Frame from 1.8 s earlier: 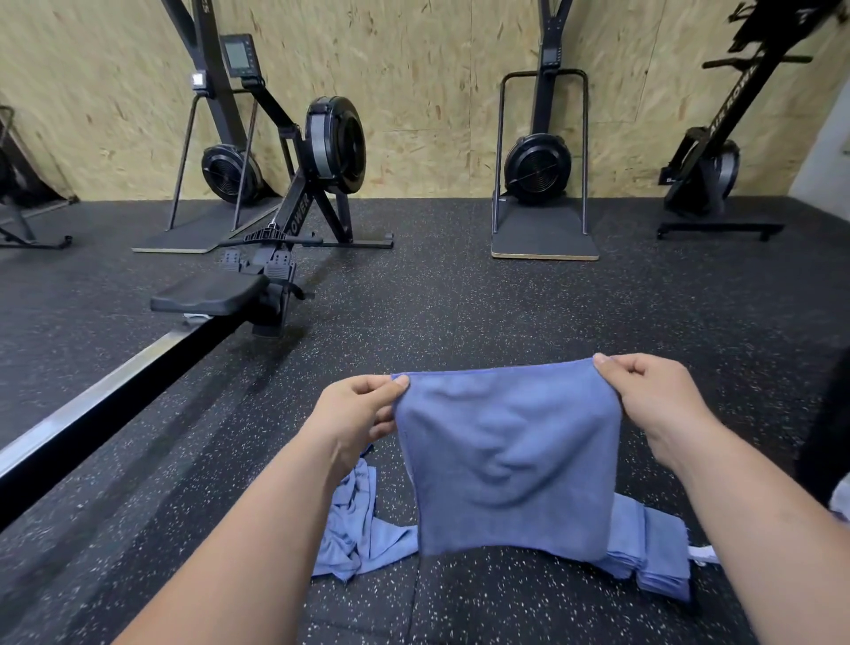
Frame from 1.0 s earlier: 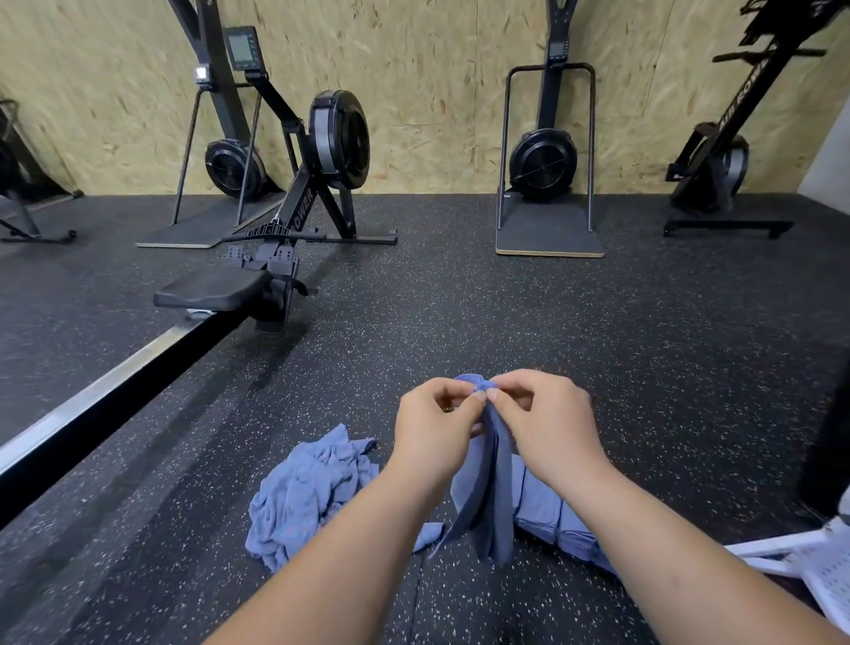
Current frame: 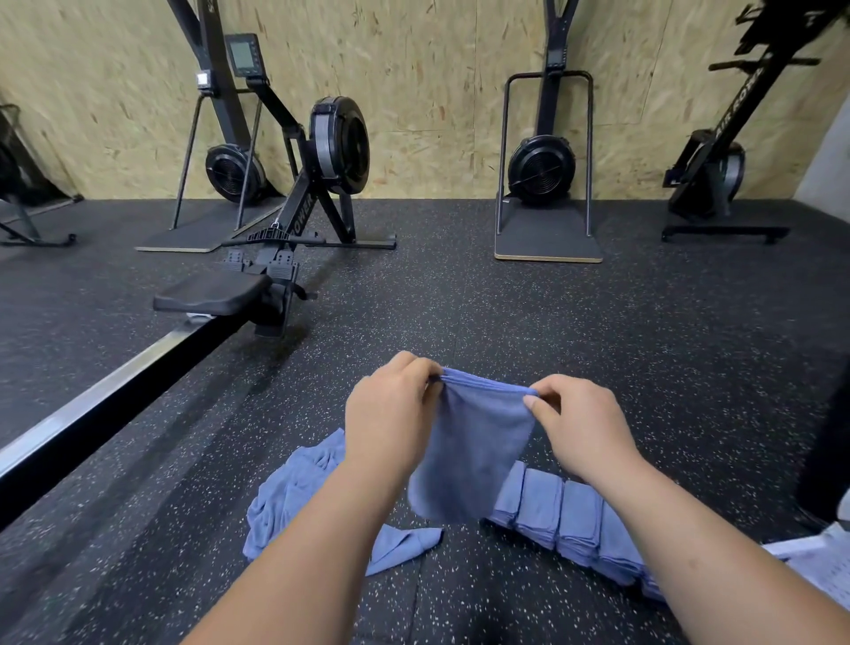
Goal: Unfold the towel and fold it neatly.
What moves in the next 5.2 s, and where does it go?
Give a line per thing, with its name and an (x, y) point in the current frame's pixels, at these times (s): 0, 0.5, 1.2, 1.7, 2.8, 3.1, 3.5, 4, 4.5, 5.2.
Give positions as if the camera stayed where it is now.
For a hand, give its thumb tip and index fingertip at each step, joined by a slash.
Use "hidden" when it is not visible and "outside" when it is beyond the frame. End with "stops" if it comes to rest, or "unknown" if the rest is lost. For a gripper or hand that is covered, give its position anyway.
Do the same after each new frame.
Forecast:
blue microfiber towel: (470, 442) (477, 450) (497, 478) (480, 444) (496, 398) (500, 402) (500, 397) (499, 399) (501, 395) (589, 407)
left hand: (434, 379)/(436, 377) (435, 383)/(425, 382) (479, 398)/(480, 398) (399, 348)/(406, 352) (373, 372)/(367, 345) (420, 407)/(408, 371) (402, 391)/(403, 395) (407, 373)/(400, 387) (478, 407)/(476, 388) (550, 413)/(545, 419)
right hand: (532, 396)/(529, 399) (530, 389)/(527, 391) (504, 462)/(496, 428) (533, 488)/(541, 479) (591, 359)/(580, 350) (577, 405)/(575, 366) (588, 382)/(588, 391) (581, 374)/(587, 397) (507, 390)/(518, 385) (604, 411)/(610, 393)

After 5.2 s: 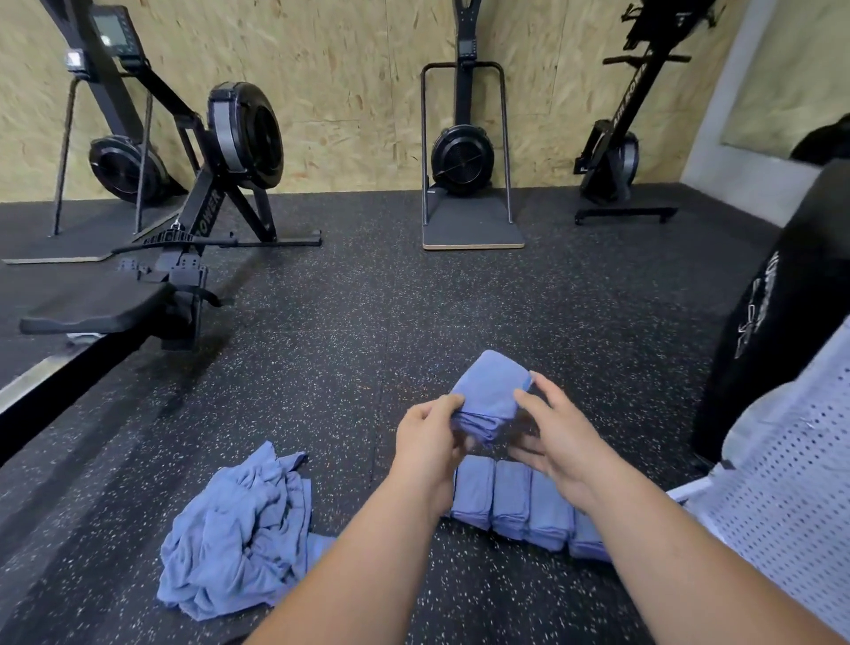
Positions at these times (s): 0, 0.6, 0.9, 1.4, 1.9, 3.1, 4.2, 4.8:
blue microfiber towel: (490, 394) (576, 483) (590, 518) (600, 489) (594, 496) (576, 510) hidden hidden
blue microfiber towel: hidden hidden hidden hidden hidden hidden (224, 531) (241, 519)
left hand: (463, 402)/(459, 408) (543, 485)/(547, 452) (570, 525)/(568, 497) (589, 510)/(581, 470) (585, 518)/(579, 482) (336, 583)/(315, 537) (238, 591)/(240, 579) (234, 475)/(235, 473)
right hand: (513, 394)/(519, 375) (587, 484)/(591, 449) (602, 537)/(589, 495) (619, 512)/(611, 476) (607, 524)/(604, 489) (378, 532)/(379, 491) (303, 557)/(301, 526) (265, 526)/(267, 474)

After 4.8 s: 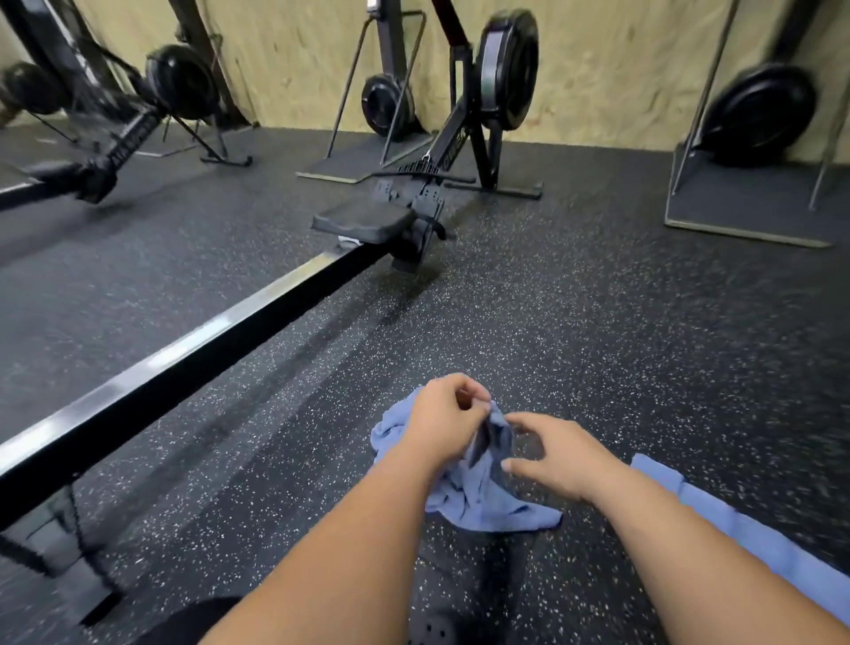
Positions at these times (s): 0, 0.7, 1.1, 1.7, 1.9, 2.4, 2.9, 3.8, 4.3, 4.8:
blue microfiber towel: (481, 450) (652, 618) (716, 521) (703, 494) (692, 483) (687, 489) (695, 429) (672, 435) (695, 470) (658, 425)
left hand: (481, 405)/(484, 404) (728, 489)/(710, 419) (688, 406)/(680, 402) (674, 355)/(676, 363) (673, 364)/(668, 357) (655, 354)/(649, 360) (573, 311)/(574, 307) (577, 309)/(576, 320) (666, 373)/(662, 381) (591, 329)/(594, 341)
right hand: (502, 467)/(504, 416) (723, 424)/(698, 432) (745, 473)/(728, 444) (750, 410)/(745, 406) (757, 370)/(750, 396) (712, 406)/(716, 413) (753, 389)/(758, 401) (734, 383)/(741, 389) (683, 378)/(687, 378) (730, 383)/(724, 387)

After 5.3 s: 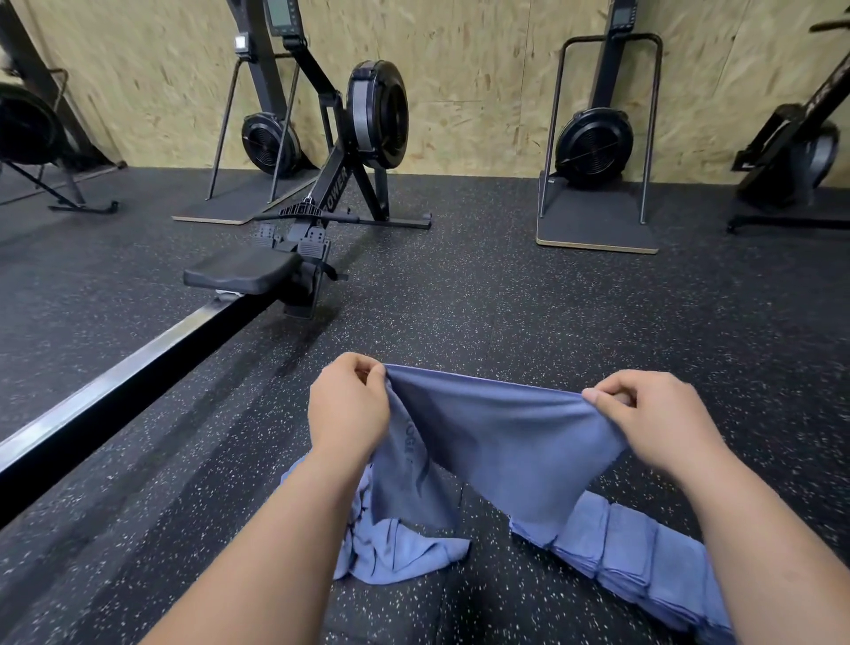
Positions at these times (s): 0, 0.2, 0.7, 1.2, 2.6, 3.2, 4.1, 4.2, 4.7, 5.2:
blue microfiber towel: (491, 446) (488, 449) (511, 481) (461, 490) (487, 429) (485, 430) (509, 417) (516, 421) (520, 441) (507, 461)
left hand: (374, 365)/(380, 374) (377, 367)/(382, 374) (458, 393)/(460, 381) (483, 401)/(493, 396) (381, 356)/(388, 341) (367, 361)/(376, 354) (364, 358)/(372, 353) (378, 364)/(384, 361) (408, 376)/(396, 381) (496, 391)/(494, 395)
right hand: (586, 394)/(594, 407) (578, 377)/(578, 385) (525, 420)/(501, 391) (510, 410)/(508, 411) (590, 413)/(592, 410) (636, 386)/(628, 377) (656, 343)/(659, 343) (659, 343)/(663, 346) (619, 361)/(621, 366) (521, 381)/(521, 379)

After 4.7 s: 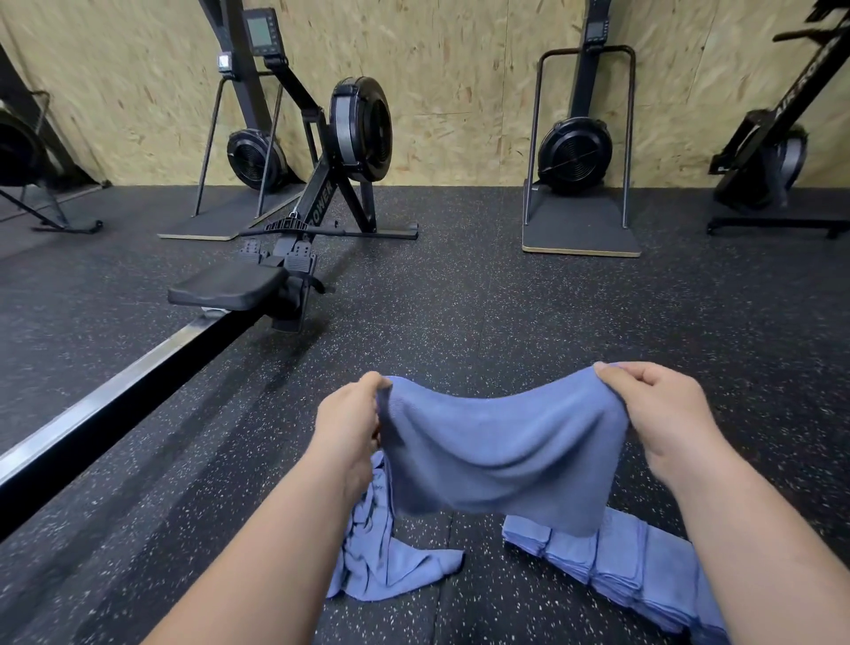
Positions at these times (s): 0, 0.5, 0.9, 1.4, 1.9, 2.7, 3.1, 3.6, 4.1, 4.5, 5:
blue microfiber towel: (502, 450) (488, 471) (478, 466) (486, 472) (506, 447) (487, 465) (491, 449) (491, 459) (486, 445) (490, 461) (490, 468)
left hand: (390, 389)/(378, 395) (476, 401)/(474, 405) (474, 396)/(477, 395) (451, 403)/(459, 394) (444, 418)/(435, 418) (428, 402)/(422, 401) (432, 403)/(425, 395) (428, 399)/(433, 390) (421, 402)/(425, 400) (424, 400)/(423, 402) (480, 419)/(474, 391)
right hand: (596, 366)/(598, 372) (500, 390)/(500, 388) (490, 396)/(482, 387) (496, 398)/(498, 388) (535, 373)/(536, 366) (550, 394)/(550, 401) (554, 386)/(556, 390) (552, 385)/(555, 388) (545, 394)/(543, 392) (546, 389)/(546, 384) (487, 411)/(482, 404)

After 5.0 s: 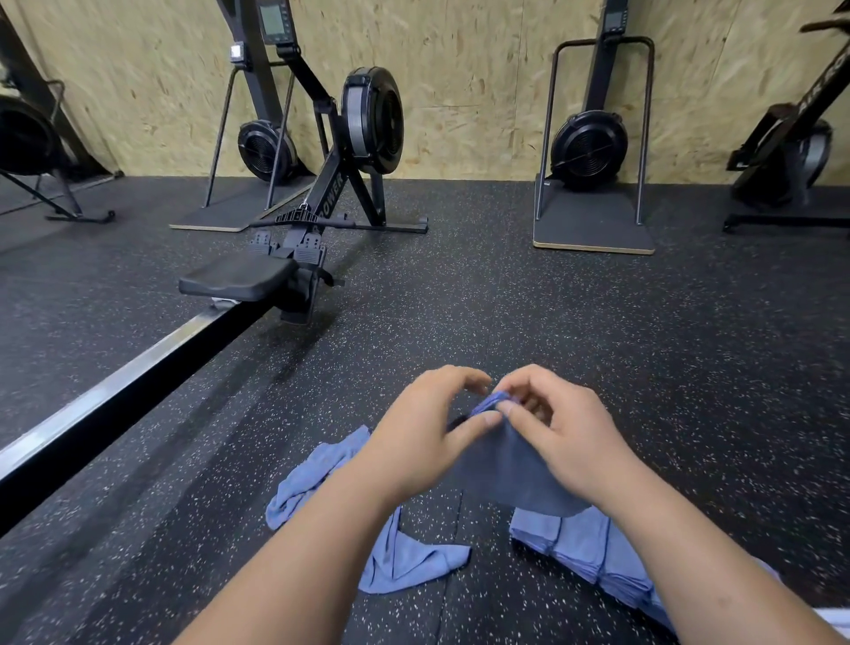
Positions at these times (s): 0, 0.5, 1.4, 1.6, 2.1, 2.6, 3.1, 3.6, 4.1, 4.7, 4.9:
blue microfiber towel: (505, 465) (477, 464) (494, 412) (497, 410) (506, 407) (496, 398) (503, 380) (525, 392) (688, 513) (671, 570) (654, 591)
left hand: (494, 415)/(488, 387) (417, 353)/(417, 351) (380, 370)/(364, 341) (376, 359)/(366, 333) (401, 398)/(409, 383) (391, 362)/(383, 373) (487, 378)/(480, 368) (495, 384)/(480, 380) (675, 464)/(638, 472) (666, 562)/(635, 505) (639, 590)/(632, 538)
right hand: (502, 407)/(497, 400) (523, 495)/(527, 481) (590, 385)/(607, 354) (600, 374)/(612, 336) (599, 412)/(584, 379) (591, 378)/(590, 380) (511, 382)/(521, 369) (577, 390)/(579, 370) (709, 505)/(696, 476) (690, 550)/(700, 545) (675, 595)/(693, 563)

